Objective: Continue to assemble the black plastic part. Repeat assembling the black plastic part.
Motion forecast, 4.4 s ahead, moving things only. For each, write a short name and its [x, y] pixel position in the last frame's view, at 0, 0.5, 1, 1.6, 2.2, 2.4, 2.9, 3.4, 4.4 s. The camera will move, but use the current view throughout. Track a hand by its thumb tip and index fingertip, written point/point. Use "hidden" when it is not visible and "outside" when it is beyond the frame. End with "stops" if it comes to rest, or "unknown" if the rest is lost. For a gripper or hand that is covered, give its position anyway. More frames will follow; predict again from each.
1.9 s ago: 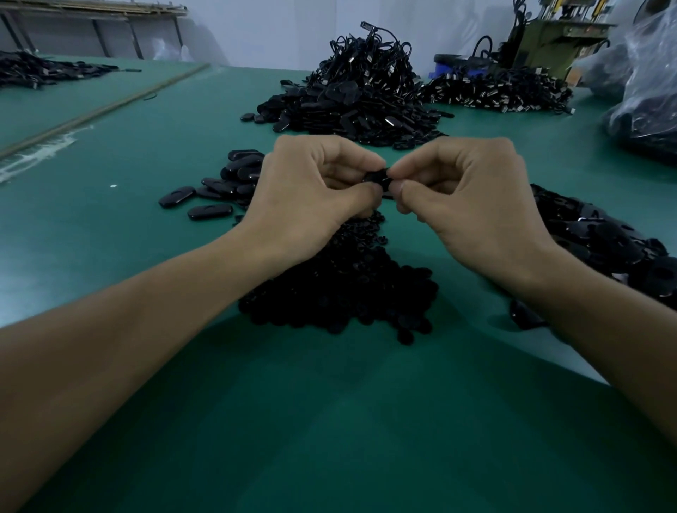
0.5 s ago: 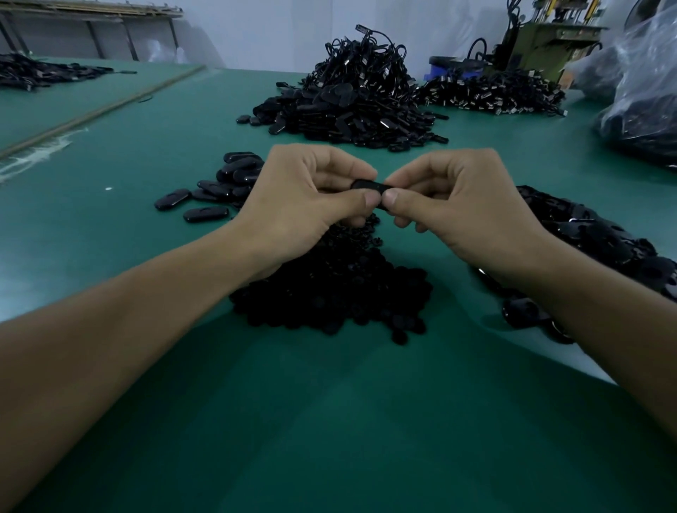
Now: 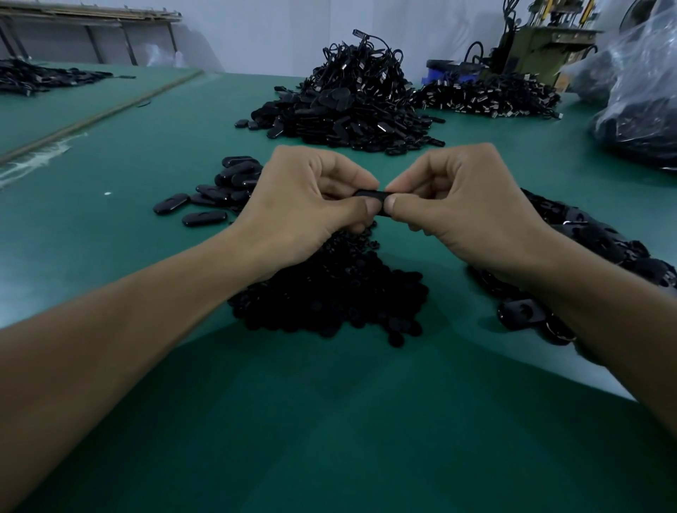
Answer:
black oval plastic shell: [373, 198] [323, 172] [259, 179] hidden hidden hidden hidden hidden hidden
black oval plastic shell: hidden hidden [444, 226] [390, 193] [377, 189] [362, 183] [357, 183] [353, 185] [356, 189]
small black round button: hidden hidden hidden hidden hidden hidden hidden [377, 241] [383, 193]
left hand: [374, 208]/[373, 195] [320, 172]/[319, 159] [266, 175]/[257, 165] [363, 152]/[355, 189] [357, 190]/[368, 176] [346, 183]/[356, 170] [344, 187]/[349, 174] [342, 185]/[347, 174] [344, 191]/[349, 178]
right hand: [384, 202]/[390, 202] [449, 180]/[414, 171] [442, 221]/[434, 209] [385, 196]/[389, 196] [394, 188]/[390, 173] [391, 203]/[387, 193] [380, 237]/[365, 239] [375, 240]/[375, 233] [386, 195]/[383, 188]

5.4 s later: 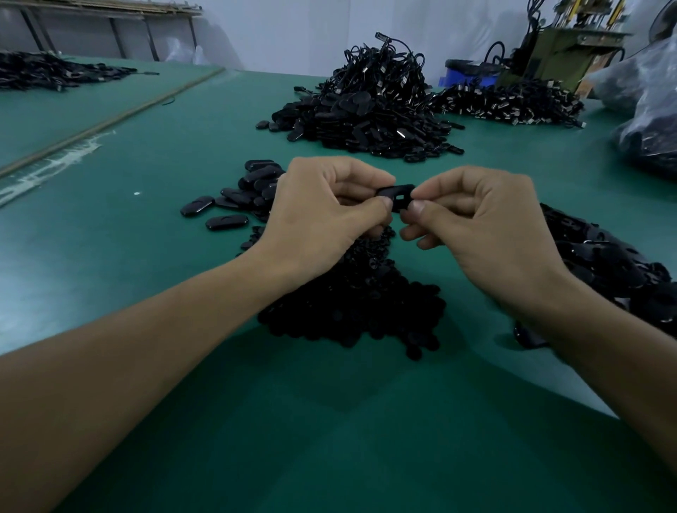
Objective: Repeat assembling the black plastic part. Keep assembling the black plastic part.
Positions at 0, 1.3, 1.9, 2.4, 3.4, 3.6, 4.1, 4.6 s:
black oval plastic shell: [395, 197] [380, 211] [395, 204] [395, 210] [351, 181] [308, 171] [283, 184] hidden
black oval plastic shell: hidden hidden hidden hidden hidden hidden [467, 232] [407, 220]
left hand: [385, 206]/[391, 188] [390, 215]/[395, 202] [394, 215]/[399, 199] [393, 221]/[398, 208] [350, 182]/[355, 165] [304, 173]/[313, 156] [291, 179]/[282, 168] [362, 188]/[366, 188]
right hand: [409, 203]/[412, 199] [404, 205]/[405, 194] [399, 211]/[402, 200] [400, 214]/[407, 215] [433, 221]/[431, 204] [485, 238]/[493, 244] [475, 235]/[449, 217] [409, 235]/[407, 203]

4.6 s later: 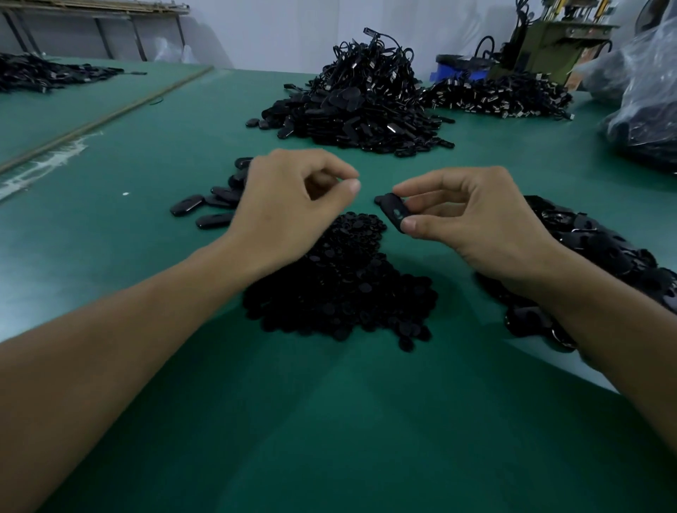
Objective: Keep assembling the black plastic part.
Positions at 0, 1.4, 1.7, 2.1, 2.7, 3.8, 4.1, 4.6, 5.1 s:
black oval plastic shell: [397, 212] [365, 181] [366, 191] [371, 194] [382, 196] [375, 203] [384, 197] [387, 202] [383, 211]
left hand: [350, 181]/[355, 181] [351, 182]/[366, 173] [352, 189]/[360, 174] [358, 200]/[364, 184] [372, 206]/[378, 185] [378, 205]/[387, 193] [386, 206]/[389, 182] [386, 212]/[393, 197] [382, 221]/[385, 211]
right hand: [399, 227]/[395, 194] [384, 255]/[370, 252] [384, 247]/[378, 252] [397, 201]/[385, 196] [396, 202]/[399, 192] [401, 209]/[408, 201] [394, 199]/[395, 189] [393, 205]/[398, 201] [393, 212]/[393, 211]

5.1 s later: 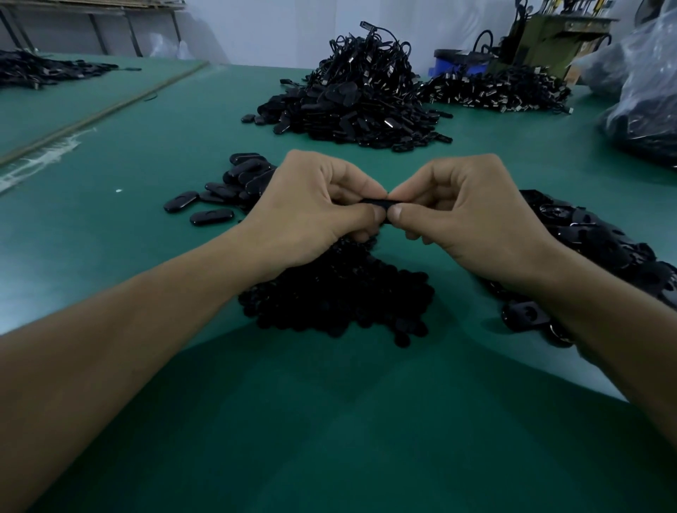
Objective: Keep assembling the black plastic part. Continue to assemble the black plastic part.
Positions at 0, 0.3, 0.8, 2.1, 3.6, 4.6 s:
black oval plastic shell: [379, 206] [323, 176] [272, 190] hidden hidden hidden
black oval plastic shell: hidden hidden [442, 222] [385, 202] [359, 194] [382, 193]
left hand: [378, 217]/[381, 206] [321, 180]/[324, 163] [285, 178]/[278, 170] [367, 196]/[371, 184] [347, 193]/[352, 180] [370, 200]/[371, 183]
right hand: [389, 207]/[388, 207] [439, 214]/[428, 188] [450, 227]/[420, 210] [394, 203]/[398, 180] [383, 231]/[392, 238] [400, 199]/[411, 179]

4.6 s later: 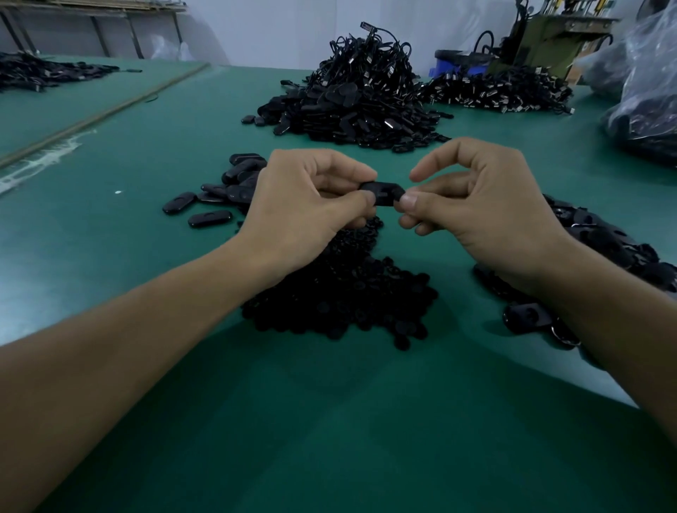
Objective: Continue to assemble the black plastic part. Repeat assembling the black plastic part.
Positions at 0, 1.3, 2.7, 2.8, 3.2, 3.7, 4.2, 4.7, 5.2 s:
black oval plastic shell: [382, 194] [388, 207] [375, 202] [377, 201] [379, 206] [379, 204] [291, 167] [267, 193] hidden
left hand: [370, 200]/[371, 183] [381, 216]/[392, 198] [373, 210]/[383, 195] [375, 207]/[378, 191] [375, 210]/[376, 194] [383, 212]/[378, 198] [288, 164]/[291, 149] [278, 184]/[272, 178] [296, 170]/[296, 175]
right hand: [400, 199]/[411, 180] [401, 208]/[429, 202] [383, 210]/[379, 194] [384, 211]/[380, 198] [388, 208]/[389, 204] [388, 205]/[392, 206] [478, 213]/[483, 206] [481, 221]/[451, 212] [461, 211]/[455, 215]

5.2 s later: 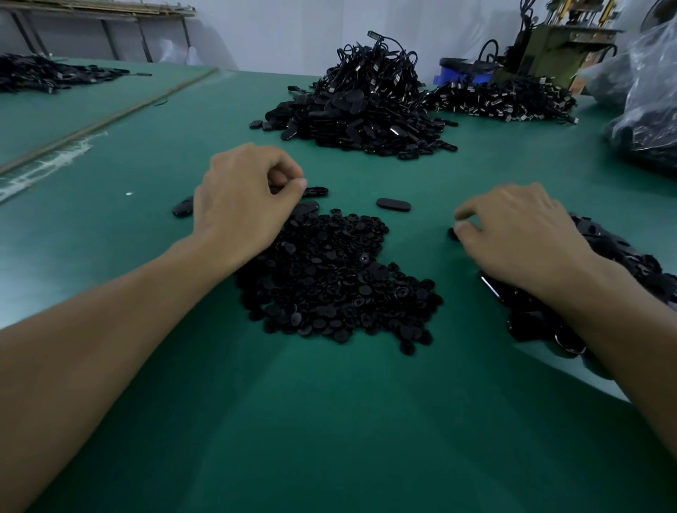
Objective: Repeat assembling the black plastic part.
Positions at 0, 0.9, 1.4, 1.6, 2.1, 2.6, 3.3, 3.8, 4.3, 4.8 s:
black oval plastic shell: [457, 233] [393, 209] [389, 189] [383, 183] [351, 180] [351, 174] [360, 189] [379, 197] [387, 202] [370, 215]
left hand: [303, 175]/[304, 180] [375, 207]/[380, 197] [389, 217]/[390, 191] [375, 194]/[390, 173] [340, 176]/[346, 160] [338, 170]/[342, 155] [354, 192]/[357, 170] [376, 208]/[381, 185] [385, 214]/[392, 187] [374, 215]/[383, 201]
right hand: [465, 218]/[459, 222] [403, 215]/[407, 192] [397, 216]/[407, 193] [401, 219]/[401, 210] [385, 265]/[385, 266] [400, 237]/[376, 231] [390, 233]/[399, 212] [392, 207]/[404, 187] [395, 213]/[427, 199] [404, 225]/[413, 215]

